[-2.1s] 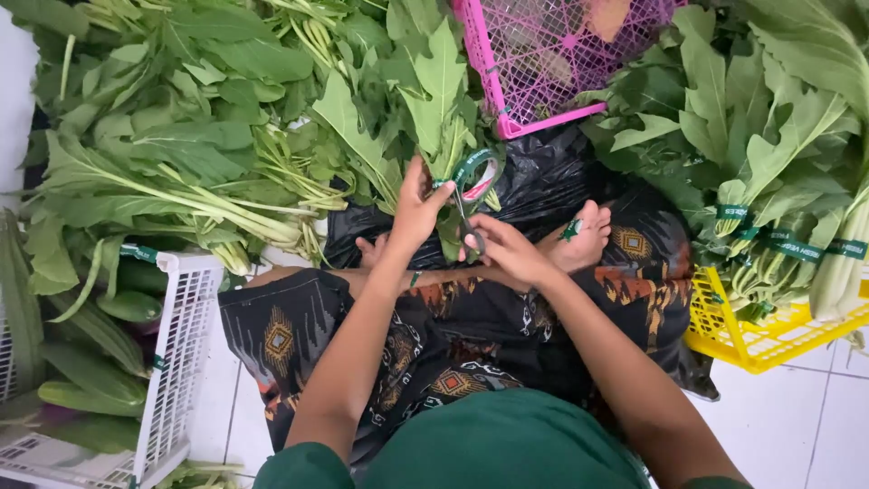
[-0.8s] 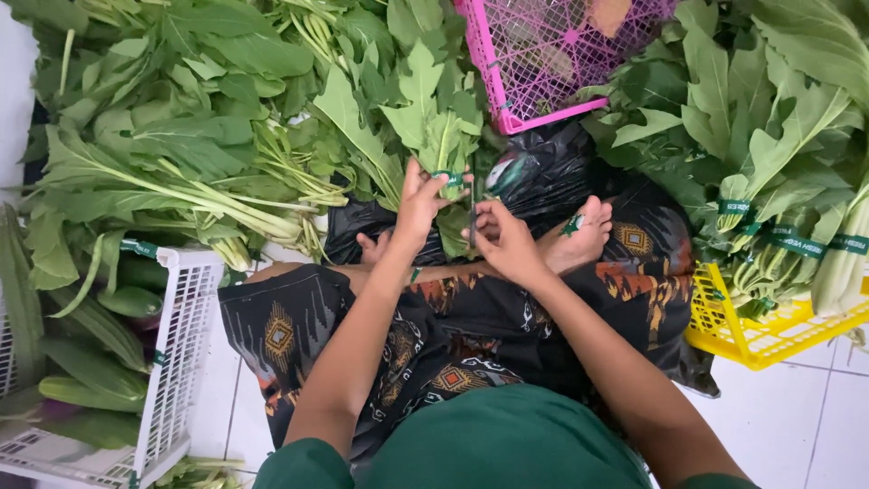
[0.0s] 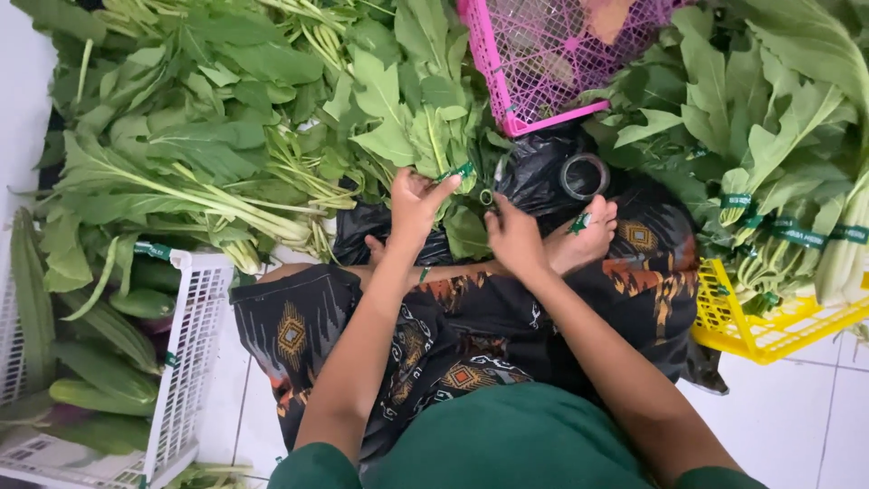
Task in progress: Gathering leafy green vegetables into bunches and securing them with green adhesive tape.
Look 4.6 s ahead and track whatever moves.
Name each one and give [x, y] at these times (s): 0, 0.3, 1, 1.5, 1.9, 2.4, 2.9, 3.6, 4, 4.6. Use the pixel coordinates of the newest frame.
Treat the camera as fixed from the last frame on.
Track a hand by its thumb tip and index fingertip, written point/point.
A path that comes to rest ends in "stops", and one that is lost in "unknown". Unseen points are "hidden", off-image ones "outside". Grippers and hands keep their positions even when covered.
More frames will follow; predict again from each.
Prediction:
taped bunch of leafy greens: [421, 133] [436, 151] [716, 167] [848, 197] stops
bunch of greens with a long jagged leaf: [342, 109] [342, 109] [342, 109] [342, 109] [342, 109] [379, 161] [341, 126] [259, 104] [276, 126] [276, 141]
bunch of greens with narrow lobed leaves: hidden hidden hidden hidden hidden [406, 140] [406, 140] [405, 154] [428, 159] [391, 82]
left hand: [457, 183]/[432, 161] [491, 208]/[455, 173] [686, 245]/[696, 214] [714, 205]/[725, 160] [383, 208]/[357, 222] [393, 210]/[370, 208] [332, 164]/[318, 160] [293, 162]/[257, 167] [337, 167]/[333, 169] [374, 187]/[386, 157]
right hand: [490, 217]/[493, 198] [500, 220]/[492, 213] [785, 287]/[823, 269] outside [536, 213]/[537, 206] [418, 205]/[441, 225] [422, 187]/[426, 191] [438, 199]/[445, 190] [458, 184]/[461, 174] [438, 149]/[440, 117]

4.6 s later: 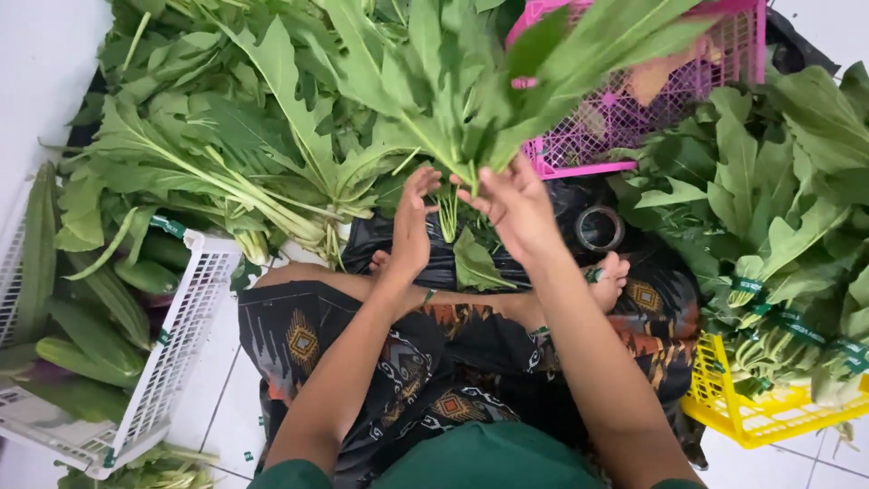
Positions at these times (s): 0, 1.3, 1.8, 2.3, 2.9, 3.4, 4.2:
green adhesive tape roll: [599, 228] [561, 214] [549, 218] [502, 216] [497, 217] [499, 213] [508, 218]
bunch of greens with narrow lobed leaves: [455, 102] [460, 135] stops
left hand: [416, 197]/[429, 170] [566, 256]/[559, 193] [568, 244]/[542, 202] [526, 224]/[492, 212] [507, 237]/[486, 215] [482, 212]/[472, 206] [484, 211]/[489, 219]
right hand: [486, 172]/[491, 143] [578, 230]/[565, 214] [580, 215]/[579, 208] [623, 209]/[614, 206] [518, 219]/[522, 198] [536, 214]/[519, 206] [505, 224]/[520, 216]

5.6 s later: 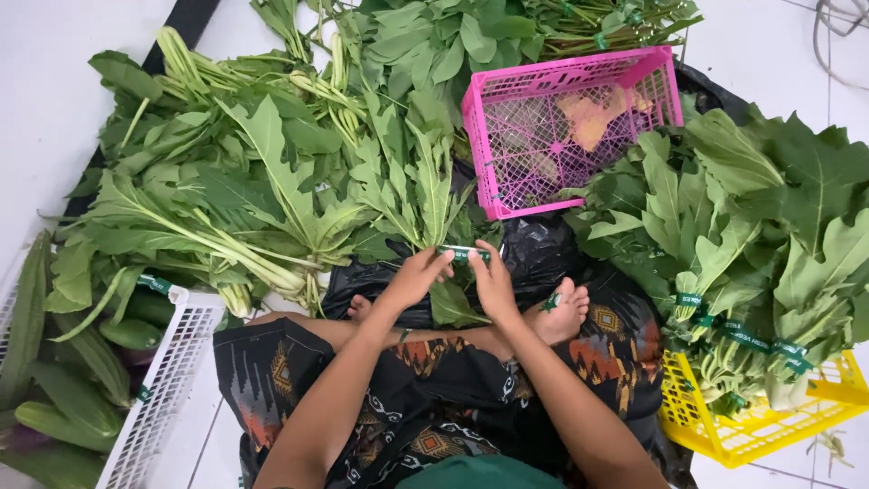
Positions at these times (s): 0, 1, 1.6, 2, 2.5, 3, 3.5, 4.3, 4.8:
green adhesive tape roll: [464, 254] [462, 254] [460, 253] [455, 253] [449, 264] [452, 271] stops
left hand: [450, 254]/[450, 266] [451, 257]/[440, 258] [452, 255]/[439, 256] [453, 249]/[437, 241] [440, 244]/[435, 268] [443, 247]/[440, 273] [449, 250]/[439, 281] [452, 247]/[439, 264] [451, 249]/[440, 274]
right hand: [473, 254]/[477, 242] [467, 252]/[472, 248] [472, 254]/[472, 249] [472, 253]/[469, 251] [446, 276]/[457, 241] [454, 274]/[457, 258] [457, 268]/[461, 266] stops

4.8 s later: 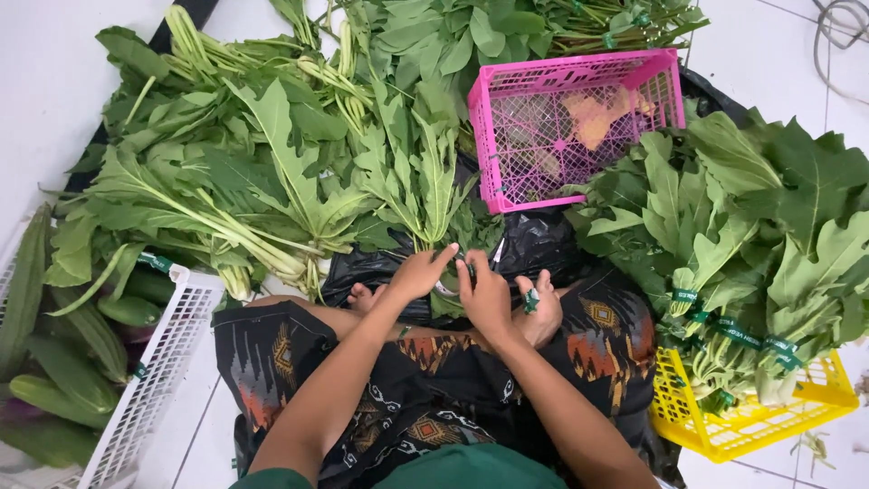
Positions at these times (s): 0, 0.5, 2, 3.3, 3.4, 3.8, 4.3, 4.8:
green adhesive tape roll: [454, 270] [459, 238] [453, 247] [446, 280] stops
left hand: [455, 245]/[442, 270] [446, 245]/[439, 249] [439, 235]/[438, 238] [439, 254]/[439, 284] [439, 254]/[439, 282] [440, 250]/[437, 279] [438, 255]/[437, 290] [439, 248]/[431, 277]
right hand: [459, 264]/[468, 264] [466, 259]/[472, 250] [470, 252]/[480, 242] [457, 281]/[459, 271] [459, 280]/[460, 274] [459, 278]/[464, 283] [456, 280]/[460, 275] [450, 273]/[458, 265]

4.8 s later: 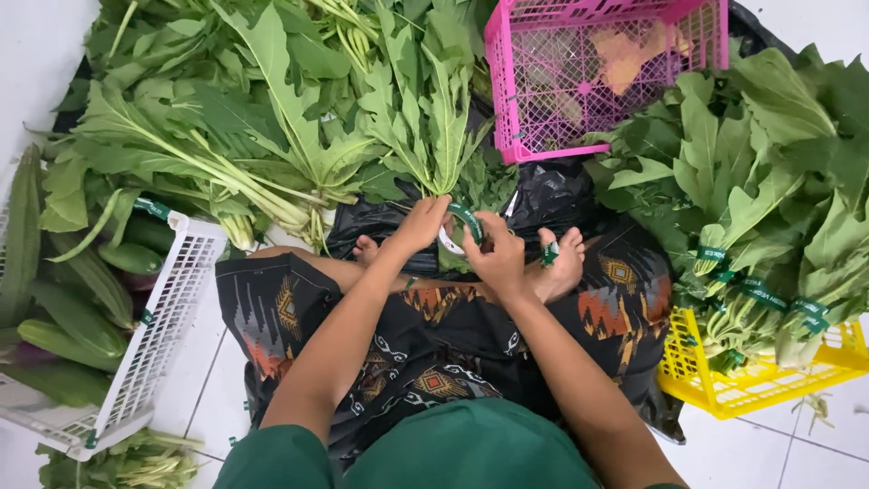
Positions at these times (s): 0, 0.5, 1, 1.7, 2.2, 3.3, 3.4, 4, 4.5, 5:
green adhesive tape roll: [459, 228] [458, 231] [468, 203] [471, 192] [471, 193] [462, 200] [463, 201] [467, 212] stops
left hand: [454, 199]/[444, 231] [448, 202]/[443, 234] [464, 194]/[444, 214] [469, 222]/[467, 212] [473, 217]/[464, 214] [466, 222]/[454, 221] [467, 225]/[455, 224] [464, 231]/[454, 229] [460, 222]/[449, 228] [469, 209]/[450, 224]
right hand: [466, 227]/[475, 220] [467, 228]/[474, 225] [491, 203]/[491, 197] [481, 208]/[487, 196] [488, 207]/[490, 208] [483, 215]/[485, 213] [486, 215]/[486, 215] [488, 224]/[493, 227] [495, 220]/[491, 228] [482, 212]/[484, 205]

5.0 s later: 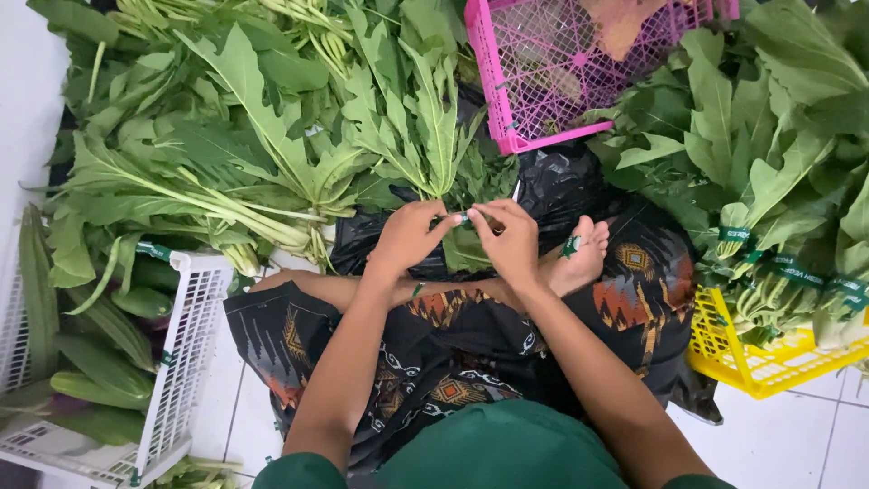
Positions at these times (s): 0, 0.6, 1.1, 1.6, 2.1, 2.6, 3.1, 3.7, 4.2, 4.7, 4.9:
green adhesive tape roll: [458, 219] [456, 208] [462, 207] [471, 196] [470, 192] [470, 203] [477, 204] [475, 209] [480, 210] [470, 208] [467, 209]
bunch of greens with narrow lobed leaves: [414, 120] [414, 120] [414, 120] [416, 128] [417, 128] [425, 129] [429, 151] [428, 145] [435, 144] stops
left hand: [456, 213]/[439, 229] [462, 217]/[445, 221] [463, 218]/[451, 219] [434, 195]/[419, 198] [430, 193]/[420, 199] [440, 191]/[426, 167] [439, 211]/[432, 193] [434, 191]/[430, 183] [438, 196]/[431, 178] [441, 200]/[440, 186] [441, 197]/[439, 179]
right hand: [472, 212]/[474, 204] [474, 217]/[476, 209] [483, 213]/[480, 216] [509, 199]/[507, 203] [497, 198]/[495, 199] [482, 205]/[484, 205] [482, 204]/[482, 206] [482, 205]/[480, 210] [493, 203]/[489, 208] [473, 204]/[468, 204] [467, 207]/[461, 205]

